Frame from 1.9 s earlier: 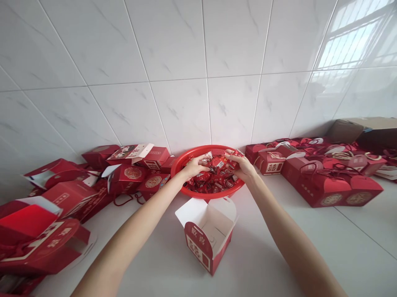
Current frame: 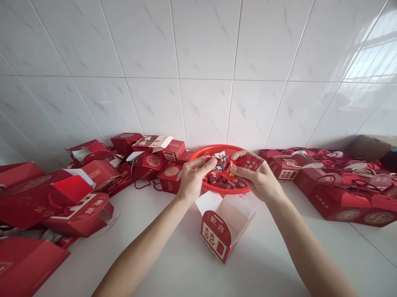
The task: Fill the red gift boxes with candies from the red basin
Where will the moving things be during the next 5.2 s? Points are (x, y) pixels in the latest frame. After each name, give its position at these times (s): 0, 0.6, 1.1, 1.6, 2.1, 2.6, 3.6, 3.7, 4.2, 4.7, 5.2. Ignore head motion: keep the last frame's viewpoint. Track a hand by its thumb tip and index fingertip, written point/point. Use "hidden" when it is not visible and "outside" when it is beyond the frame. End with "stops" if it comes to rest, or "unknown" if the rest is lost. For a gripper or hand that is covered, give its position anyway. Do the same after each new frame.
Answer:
red gift box with white label: (222, 229) (222, 229) (222, 229) (222, 235) (222, 236) (222, 236) (225, 245) (225, 246) (225, 242) (234, 231) (243, 225)
bunch of red candy packets: (246, 163) (247, 172) (240, 193) (222, 197) (220, 202) (218, 234) hidden hidden hidden hidden hidden
small dark wrapped candy: (216, 166) (219, 180) (221, 210) (223, 243) (223, 243) hidden hidden hidden hidden hidden hidden
left hand: (217, 158)/(216, 166) (225, 167)/(211, 182) (223, 213)/(222, 213) (211, 243)/(217, 211) (212, 244)/(217, 215) (209, 237)/(219, 199) (218, 265)/(235, 212) (213, 271)/(236, 213) (227, 245)/(229, 213) (240, 231)/(234, 212) (252, 219)/(234, 207)
right hand: (231, 167)/(235, 160) (234, 181)/(229, 169) (232, 208)/(228, 204) (207, 206)/(215, 206) (220, 207)/(217, 208) (235, 205)/(230, 203) (240, 221)/(239, 207) (240, 221)/(241, 204) (240, 234)/(231, 229) (245, 224)/(241, 207) (242, 229)/(239, 208)

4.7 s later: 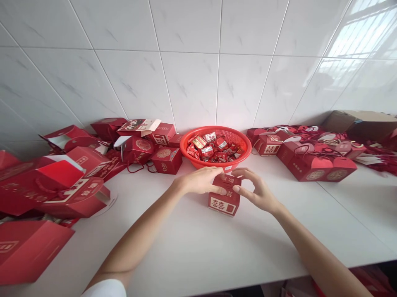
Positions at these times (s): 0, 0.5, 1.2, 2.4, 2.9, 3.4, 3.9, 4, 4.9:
red gift box with white label: (225, 196) (231, 190) (262, 168) (279, 153) (281, 150) (276, 152) stops
red gift box with round gold emblem: (310, 167) (310, 167) (310, 167) (310, 167) (310, 167) (302, 171) (304, 168) (303, 168) (308, 167)
left hand: (229, 193)/(224, 181) (239, 184)/(224, 178) (240, 180)/(241, 176) (238, 194)/(238, 200) stops
right hand: (233, 187)/(230, 176) (230, 193)/(228, 177) (260, 168)/(262, 159) (262, 148)/(261, 143) (264, 151)/(263, 147) (296, 167)/(301, 159) (305, 165)/(310, 154) (300, 165)/(307, 156) (241, 149)/(239, 140)

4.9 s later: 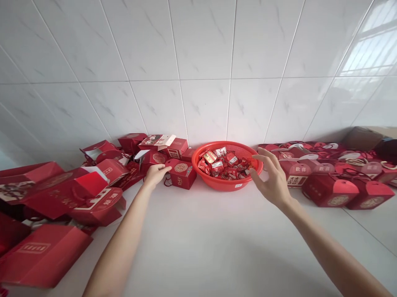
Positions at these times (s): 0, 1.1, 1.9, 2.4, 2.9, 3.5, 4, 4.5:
red gift box with cord handles and round emblem: hidden (232, 206) (218, 213) (217, 210) (218, 208) (221, 210) (219, 213) (219, 213)
right hand: (252, 168)/(250, 158) (229, 206)/(219, 190) (233, 207)/(234, 199) (228, 230)/(231, 210) (232, 224)/(224, 202) (243, 191)/(237, 181) (234, 167)/(235, 168) (237, 164)/(235, 166)

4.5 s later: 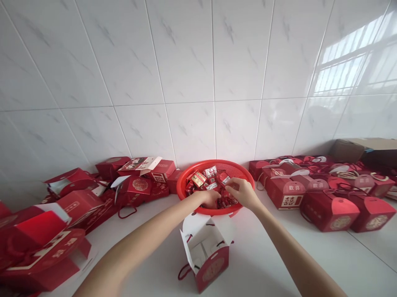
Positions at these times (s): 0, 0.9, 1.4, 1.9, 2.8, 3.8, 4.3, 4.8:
left hand: (213, 211)/(219, 208) (224, 182)/(217, 187) (217, 178)/(216, 186) (221, 209)/(231, 212) (221, 209)/(221, 209) (224, 212)/(221, 212) stops
right hand: (227, 187)/(226, 189) (228, 186)/(228, 183) (228, 186)/(228, 183) (228, 186)/(227, 183) (228, 191)/(225, 188) (226, 202)/(228, 211) stops

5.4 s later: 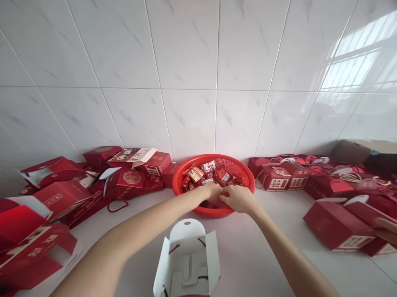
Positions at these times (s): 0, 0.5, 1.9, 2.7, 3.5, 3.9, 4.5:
red plastic basin: (213, 185) (213, 184) (213, 185) (213, 184) (210, 178) (214, 176) (219, 172)
left hand: (221, 206)/(217, 205) (224, 203)/(220, 200) (228, 186)/(222, 186) (215, 185)/(220, 183) (220, 192)/(223, 187) (222, 188)/(223, 190) (221, 166)/(229, 162)
right hand: (223, 195)/(224, 201) (226, 194)/(226, 197) (236, 177)/(237, 180) (229, 192)/(226, 193) (222, 204)/(221, 204) (222, 198)/(222, 203) (221, 192)/(222, 202)

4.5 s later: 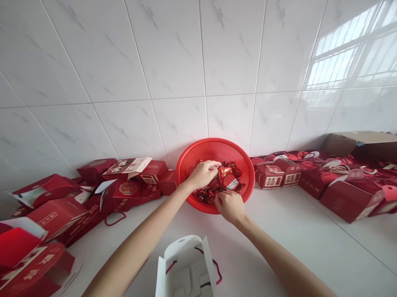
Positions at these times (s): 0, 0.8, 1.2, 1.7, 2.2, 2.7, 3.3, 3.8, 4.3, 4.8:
handful of red wrapped candies: hidden hidden (208, 170) (206, 160) (210, 170) (213, 173) (218, 172) (215, 167) (210, 167) (211, 175)
left hand: (216, 169)/(223, 165) (215, 170)/(217, 166) (207, 162)/(209, 164) (204, 156)/(207, 151) (207, 166)/(212, 167) (208, 167)/(217, 168) (217, 176)/(220, 171) (215, 175)/(217, 160) (208, 176)/(213, 161) (210, 178)/(213, 173)
right hand: (218, 195)/(220, 205) (218, 197)/(219, 205) (218, 198)/(220, 205) (221, 190)/(222, 197) (223, 182)/(222, 182) (224, 187)/(222, 185) (222, 188)/(219, 185) (222, 181)/(226, 172) (227, 176)/(231, 175) (232, 171)/(233, 174)

